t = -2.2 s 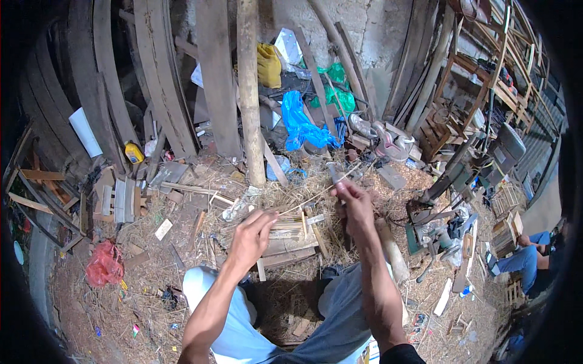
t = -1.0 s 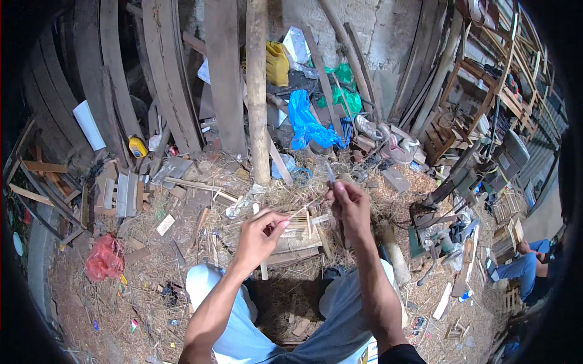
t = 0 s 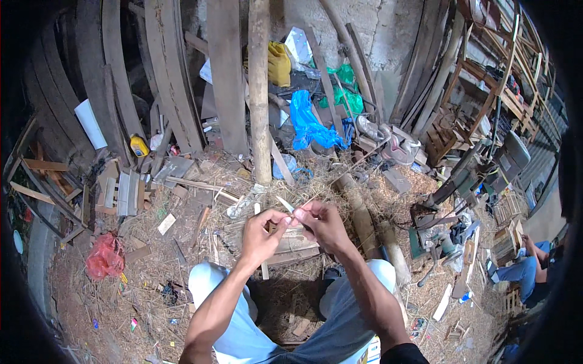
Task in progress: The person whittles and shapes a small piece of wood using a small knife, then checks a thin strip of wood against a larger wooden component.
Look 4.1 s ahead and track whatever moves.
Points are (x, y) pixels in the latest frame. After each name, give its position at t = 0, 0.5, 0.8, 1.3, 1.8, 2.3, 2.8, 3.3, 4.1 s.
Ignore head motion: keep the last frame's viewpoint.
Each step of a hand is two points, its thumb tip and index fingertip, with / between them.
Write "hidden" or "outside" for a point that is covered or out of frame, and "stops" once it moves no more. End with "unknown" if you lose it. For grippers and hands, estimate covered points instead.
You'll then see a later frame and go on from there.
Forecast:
small knife: (293, 211) (327, 192) (296, 211) (327, 187) (304, 216) (323, 205) (300, 206) (313, 202) (292, 208)
thin wooden strip: (334, 180) (336, 190) (336, 169) (316, 206) (241, 186) (270, 221) (281, 227) (293, 229) (281, 225)
left hand: (288, 221)/(287, 220) (285, 226)/(283, 224) (290, 222)/(293, 224) (297, 231)/(297, 231) (277, 209)/(279, 210) (284, 221)/(287, 213) (294, 215)/(298, 215) (303, 224)/(307, 224) (290, 217)/(290, 215)
right hand: (298, 210)/(296, 215) (328, 194)/(325, 201) (302, 209)/(300, 214) (332, 190)/(327, 194) (293, 221)/(298, 217) (312, 213)/(314, 210) (309, 209)/(304, 207) (319, 203)/(320, 214) (299, 210)/(294, 209)

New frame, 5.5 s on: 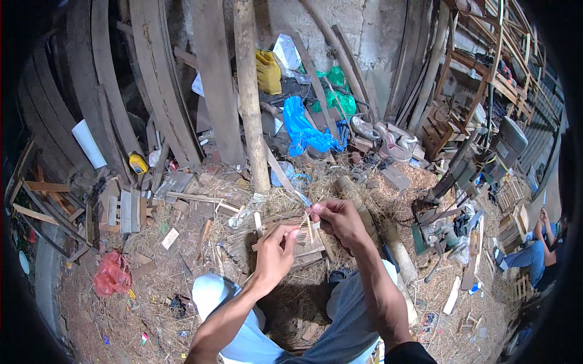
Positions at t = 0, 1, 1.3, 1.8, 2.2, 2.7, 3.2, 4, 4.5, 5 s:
small knife: (309, 205) (314, 200) (342, 186) (321, 197) (293, 220) (298, 210) (320, 197) (340, 183) (339, 190) (316, 198)
thin wooden strip: (286, 239) (292, 236) (291, 233) (287, 235) (283, 236) (281, 235) (285, 230) (270, 230) (277, 230) (284, 229)
left hand: (295, 231)/(296, 229) (301, 231)/(302, 233) (299, 230)/(302, 232) (293, 230)/(294, 232) (290, 227)/(293, 229) (290, 228)/(290, 230) (291, 229)/(289, 227) (281, 227)/(280, 226) (287, 227)/(285, 224) (291, 224)/(294, 218)
right hand: (317, 205)/(314, 215) (321, 199)/(318, 209) (346, 186)/(342, 196) (316, 201)/(314, 200) (305, 218)/(301, 217) (308, 211)/(305, 220) (325, 195)/(319, 203) (341, 183)/(334, 188) (327, 193)/(326, 198) (321, 199)/(314, 192)

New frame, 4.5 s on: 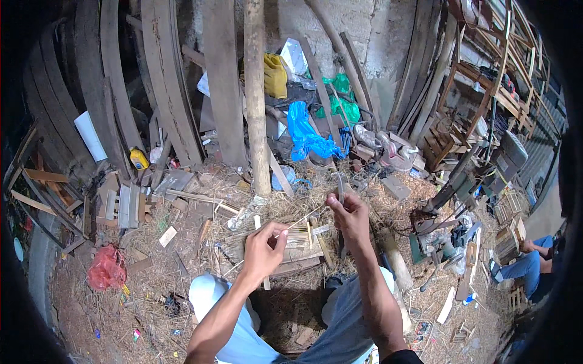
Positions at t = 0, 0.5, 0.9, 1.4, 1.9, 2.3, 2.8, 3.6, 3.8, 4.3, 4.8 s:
small knife: (342, 197) (318, 204) (315, 204) (313, 206) (366, 181) (337, 193) (322, 203) (346, 192) (312, 212) (305, 212) (304, 211)
thin wooden strip: (278, 234) (285, 233) (294, 237) (290, 238) (295, 242) (290, 239) (285, 238) stops
left hand: (288, 232)/(286, 228) (292, 229)/(295, 222) (301, 236)/(304, 231) (295, 233)/(295, 227) (301, 241)/(303, 237) (296, 236)/(296, 234) (293, 235)/(293, 233) stops
right hand: (329, 199)/(328, 204) (323, 204)/(316, 198) (321, 205)/(316, 213) (321, 206)/(315, 206) (361, 186)/(357, 189) (338, 196)/(331, 195) (325, 205)/(319, 210) (341, 194)/(338, 199) (320, 209)/(316, 211) (312, 213)/(309, 214) (314, 210)/(312, 218)

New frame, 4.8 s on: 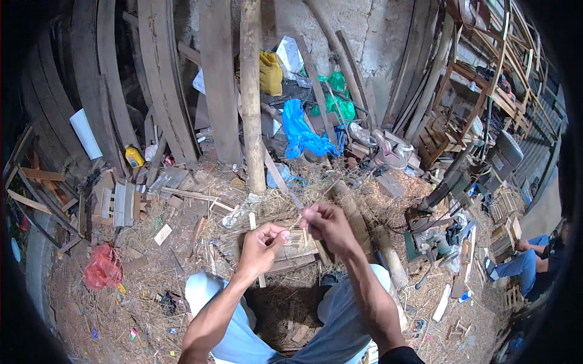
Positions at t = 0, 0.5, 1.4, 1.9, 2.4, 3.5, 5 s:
small knife: (301, 207) (359, 191) (326, 211) (325, 206) (298, 208) (298, 209) (319, 197)
thin wooden strip: (281, 236) (274, 208) (259, 206) (264, 224) (293, 217) (297, 217) (303, 213)
left hand: (286, 234)/(286, 232) (271, 221)/(272, 222) (208, 197)/(211, 197) (271, 227)/(271, 220) (282, 228)/(281, 228) (286, 231)/(285, 231) (282, 233)/(283, 231)
right hand: (310, 207)/(309, 215) (350, 192)/(350, 194) (316, 220)/(320, 220) (321, 209)/(323, 204) (304, 213)/(297, 211) (304, 213)/(303, 214) (320, 201)/(316, 209)

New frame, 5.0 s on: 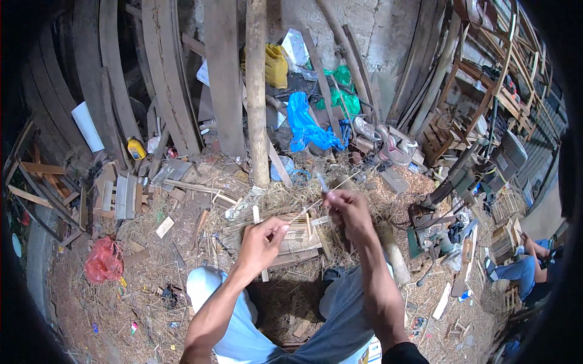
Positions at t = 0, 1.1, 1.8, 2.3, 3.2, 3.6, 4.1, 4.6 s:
small knife: (325, 191) (317, 198) (328, 192) (346, 190) (374, 180) (320, 196) (292, 210) (304, 202)
thin wooden strip: (309, 207) (302, 216) (273, 224) (277, 233) (277, 232) (293, 222) (310, 198) (314, 201)
right hand: (327, 195)/(322, 204) (323, 200)/(319, 208) (332, 195)/(327, 192) (353, 185)/(350, 189) (373, 179)/(369, 184) (328, 197)/(323, 199) (302, 212)/(297, 214) (310, 203)/(307, 212)

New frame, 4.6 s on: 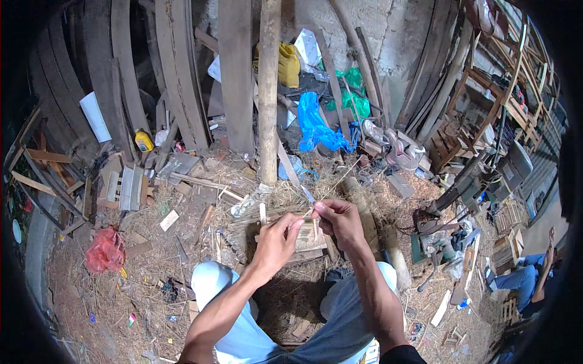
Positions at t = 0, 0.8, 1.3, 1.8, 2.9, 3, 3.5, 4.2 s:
small knife: (312, 201) (307, 209) (328, 192) (305, 212) (309, 210) (315, 206) (301, 213) (327, 191)
right hand: (318, 203)/(315, 212) (315, 210)/(312, 219) (333, 196)/(328, 204) (316, 211)/(313, 216) (315, 210)/(315, 222) (320, 207)/(319, 218) (309, 212)/(308, 220) (323, 197)/(322, 207)

